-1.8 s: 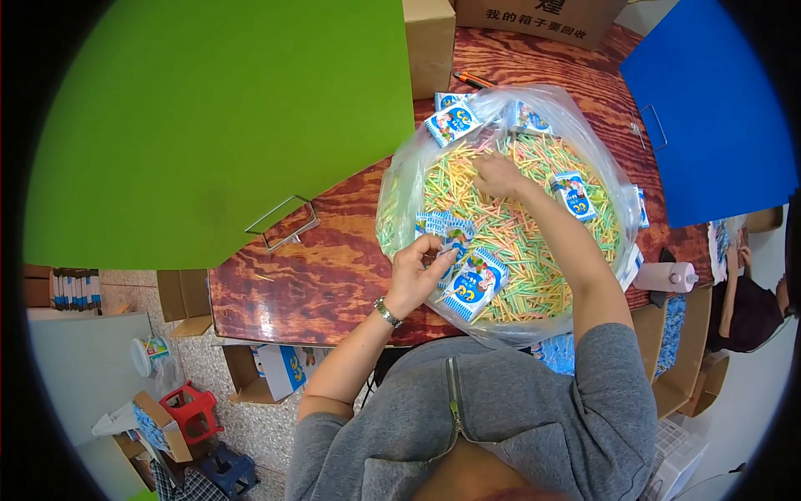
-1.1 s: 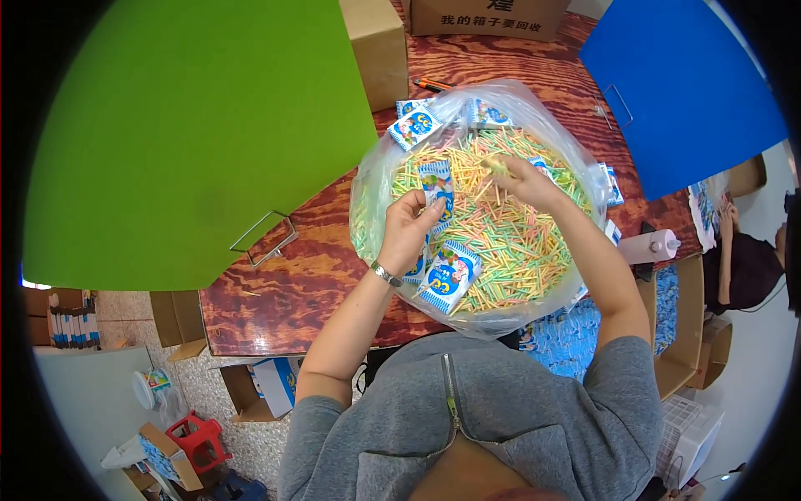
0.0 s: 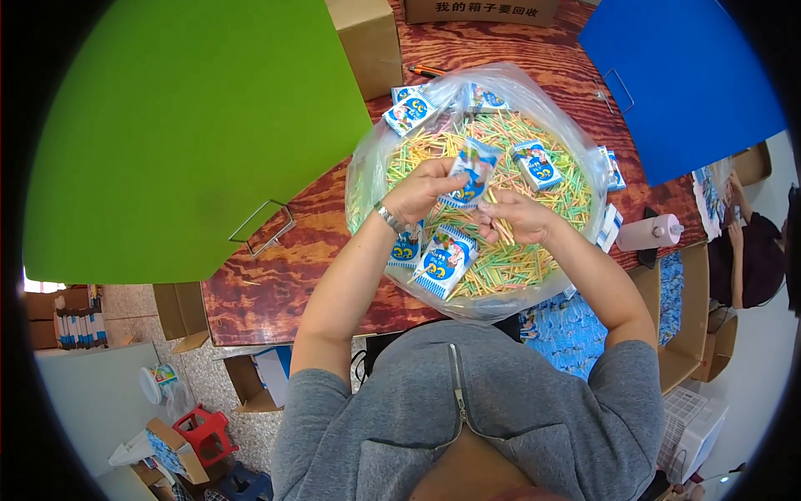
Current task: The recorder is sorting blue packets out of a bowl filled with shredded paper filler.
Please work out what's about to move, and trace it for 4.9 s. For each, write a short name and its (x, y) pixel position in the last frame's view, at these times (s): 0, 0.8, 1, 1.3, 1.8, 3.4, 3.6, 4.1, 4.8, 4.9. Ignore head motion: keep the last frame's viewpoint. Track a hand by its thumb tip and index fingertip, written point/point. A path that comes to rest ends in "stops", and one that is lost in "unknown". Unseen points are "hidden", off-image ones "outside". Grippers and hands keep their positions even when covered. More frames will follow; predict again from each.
blue and white candy packet: (471, 174) (452, 194) (431, 190) (458, 185) (440, 196) (433, 209) (432, 212) (433, 198) (455, 202) (450, 194)
bunch of pastel candy sticks: (499, 218) (505, 153) (501, 160) (486, 194) (473, 172) (447, 194) (456, 202) (453, 175) (469, 189) (465, 188)
left hand: (465, 175)/(478, 166) (452, 206)/(455, 207) (441, 200)/(441, 199) (454, 209)/(454, 201) (435, 208)/(420, 206) (439, 221)/(438, 214) (437, 217)/(434, 217) (429, 211)/(421, 209) (460, 214)/(438, 214) (447, 212)/(430, 212)
right hand: (479, 200)/(476, 208) (491, 161)/(488, 168) (490, 171)/(484, 180) (472, 198)/(475, 210) (466, 194)/(456, 161) (457, 205)/(451, 187) (470, 205)/(443, 185) (449, 199)/(416, 153) (477, 199)/(460, 179) (463, 197)/(437, 170)

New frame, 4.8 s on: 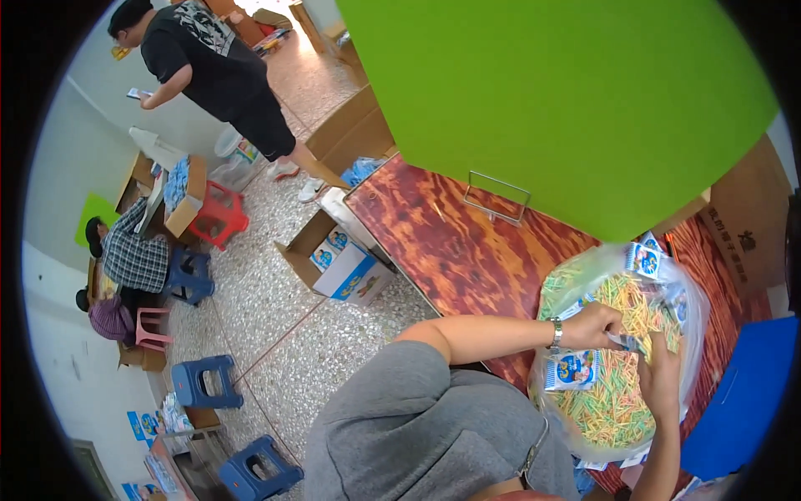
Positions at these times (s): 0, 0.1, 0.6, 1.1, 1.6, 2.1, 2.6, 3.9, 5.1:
blue and white candy packet: (623, 341) (625, 333) (611, 319) (606, 318) (607, 314) (607, 311) (602, 322) (603, 322) (565, 313)
bunch of pastel candy sticks: (645, 346) (645, 343) (648, 329) (643, 331) (635, 328) (633, 327) (632, 338) (635, 334) hidden
left hand: (618, 350)/(607, 335) (613, 340)/(604, 328) (601, 328)/(597, 317) (600, 323)/(598, 312) (603, 319)/(594, 308) (600, 318)/(594, 309) (592, 318)/(594, 311) (597, 328)/(597, 317) (566, 321)/(570, 311)
right hand: (641, 355)/(648, 336) (641, 347)/(646, 318) (641, 344)/(645, 304) (639, 348)/(647, 303) (636, 351)/(648, 292) (630, 349)/(648, 290) (632, 359)/(642, 302) (633, 356)/(636, 306) (594, 320)/(597, 305)

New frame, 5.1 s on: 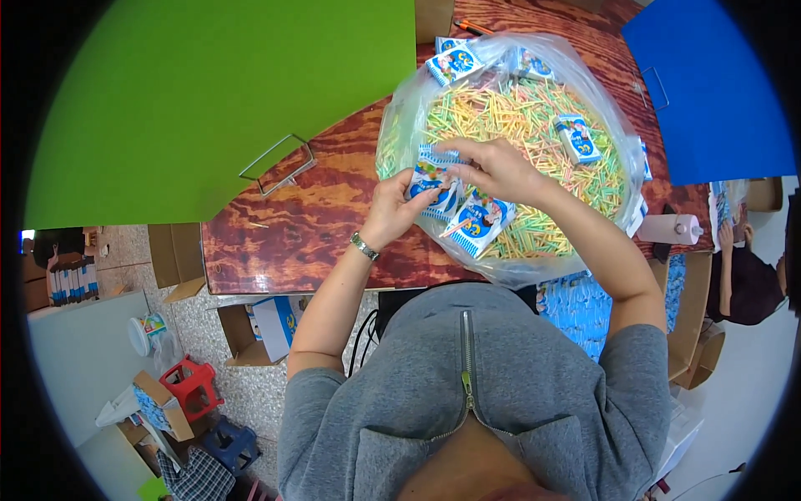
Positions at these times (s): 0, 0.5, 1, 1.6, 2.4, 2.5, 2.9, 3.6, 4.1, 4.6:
blue and white candy packet: (428, 187) (424, 201) (436, 205) (434, 202) (437, 203) (439, 203) (435, 203) (434, 207) (432, 210) (429, 225)
few pink and yellow candy sticks: (461, 225) (459, 228) (467, 223) (478, 217) (485, 189) (478, 190) (462, 199) (456, 201) hidden hidden
left hand: (436, 193)/(432, 180) (430, 207)/(428, 195) (432, 212)/(426, 200) (428, 212)/(424, 200) (438, 210)/(430, 203) (440, 211)/(432, 204) (442, 212)/(431, 203) (440, 212)/(431, 204) (441, 220)/(432, 206) (441, 223)/(435, 207)
right hand: (455, 170)/(446, 154) (476, 220)/(474, 207) (472, 232)/(473, 226) (501, 225)/(495, 219) (516, 197)/(506, 189) (512, 197)/(500, 187) (497, 202)/(484, 195) (491, 196)/(479, 186) (473, 213)/(455, 199) (469, 218)/(453, 211)

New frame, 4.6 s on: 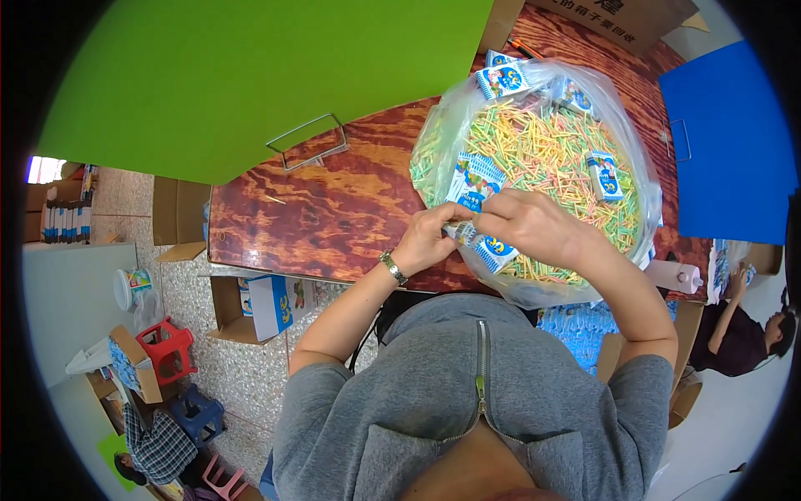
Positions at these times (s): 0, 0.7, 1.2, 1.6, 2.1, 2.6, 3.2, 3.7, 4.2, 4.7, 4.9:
blue and white candy packet: (461, 232) (460, 225) (475, 211) (460, 219) hidden hidden hidden hidden hidden hidden hidden
stack of blue and white candy packets: (477, 182) (477, 182) (477, 177) (470, 199) (478, 202) (476, 181) (509, 196) (630, 330) (583, 358) (601, 339) (598, 335)
left hand: (468, 232)/(466, 214) (470, 233)/(468, 216) (471, 222)/(468, 208) (462, 224)/(448, 188) (468, 219)/(463, 176) (479, 206)/(461, 156) (496, 211)/(499, 173) (580, 291)/(628, 256) (530, 211)/(554, 187) (507, 197)/(512, 167) (512, 200)/(516, 171)
right hand: (503, 232)/(491, 222) (492, 225)/(481, 218) (484, 190)/(489, 160) (481, 216)/(474, 178) (487, 220)/(483, 165) (479, 202)/(482, 146) (506, 211)/(506, 168) (615, 341)/(642, 335) (577, 354)/(590, 359) (590, 336)/(607, 338) (594, 335)/(610, 346)

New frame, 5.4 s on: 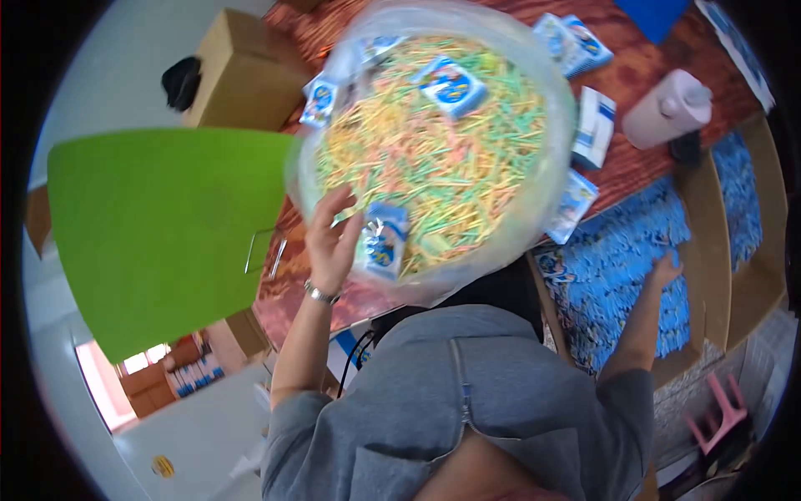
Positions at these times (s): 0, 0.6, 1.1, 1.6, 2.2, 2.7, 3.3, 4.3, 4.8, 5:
blue and white candy packet: (383, 240) (386, 237) (382, 244) (392, 238) (366, 225) (387, 216) (400, 228) (386, 210) (360, 183) (352, 186)
left hand: (359, 216)/(348, 189) (390, 239)/(368, 209) (385, 239)/(363, 212) (388, 232)/(380, 228) (376, 229)/(380, 220) (394, 223)/(375, 229) (402, 234)/(388, 239) (392, 221)/(389, 223) (373, 189)/(353, 191) (366, 191)/(348, 194)
right hand: (669, 245)/(679, 255) (404, 226)/(399, 206) (409, 222)/(402, 216) (399, 220)/(405, 210) (367, 207)/(364, 195) (392, 123)/(392, 114) (506, 53)/(506, 52) (518, 50)/(521, 44) (351, 173)/(382, 158) (352, 176)/(377, 156)

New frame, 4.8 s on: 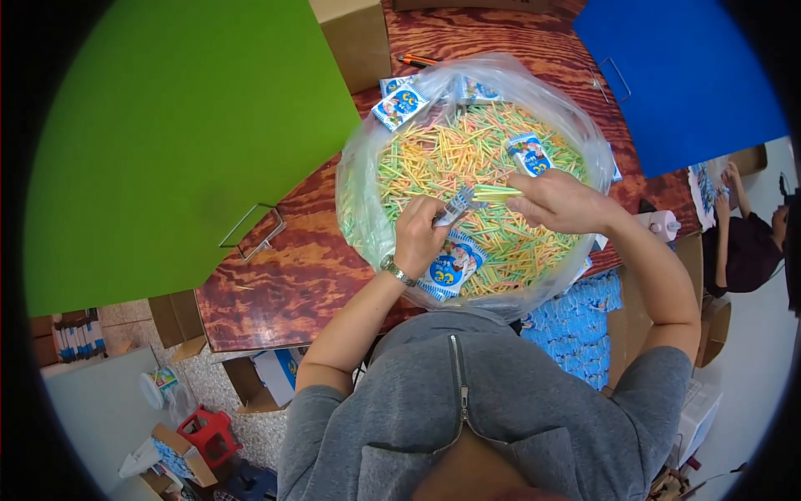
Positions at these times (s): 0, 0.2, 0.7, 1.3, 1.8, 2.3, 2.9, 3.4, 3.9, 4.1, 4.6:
blue and white candy packet: (456, 207) (447, 206) (457, 210) (414, 199) (406, 203) stops
bunch of green and yellow candy sticks: (496, 193) (485, 194) (469, 203) hidden hidden hidden hidden hidden hidden hidden hidden
blue and white candy packet: (451, 266) (451, 266) (451, 266) (446, 261) (452, 249) (479, 236) (477, 219) (467, 216) (455, 204) (450, 211) (447, 216)
bunch of green and yellow candy sticks: hidden hidden hidden hidden hidden hidden hidden (562, 144) (483, 190) (480, 202) hidden
left hand: (456, 215)/(441, 210) (449, 215)/(436, 211) (442, 215)/(444, 202) (416, 214)/(407, 200) (445, 246)/(440, 224) (474, 247)/(456, 243) (472, 236)/(455, 233) (463, 230)/(449, 226) (460, 218)/(442, 216) (455, 218)/(439, 214) (454, 233)/(446, 212)
right hand: (509, 204)/(525, 203) (501, 206)/(518, 199) (493, 214)/(504, 199) (463, 252)/(476, 228) (481, 237)/(483, 229) (533, 181)/(528, 177) (557, 157)/(558, 156) (571, 155)/(579, 158) (500, 204)/(516, 192) (501, 209)/(516, 200) (471, 243)/(449, 187)

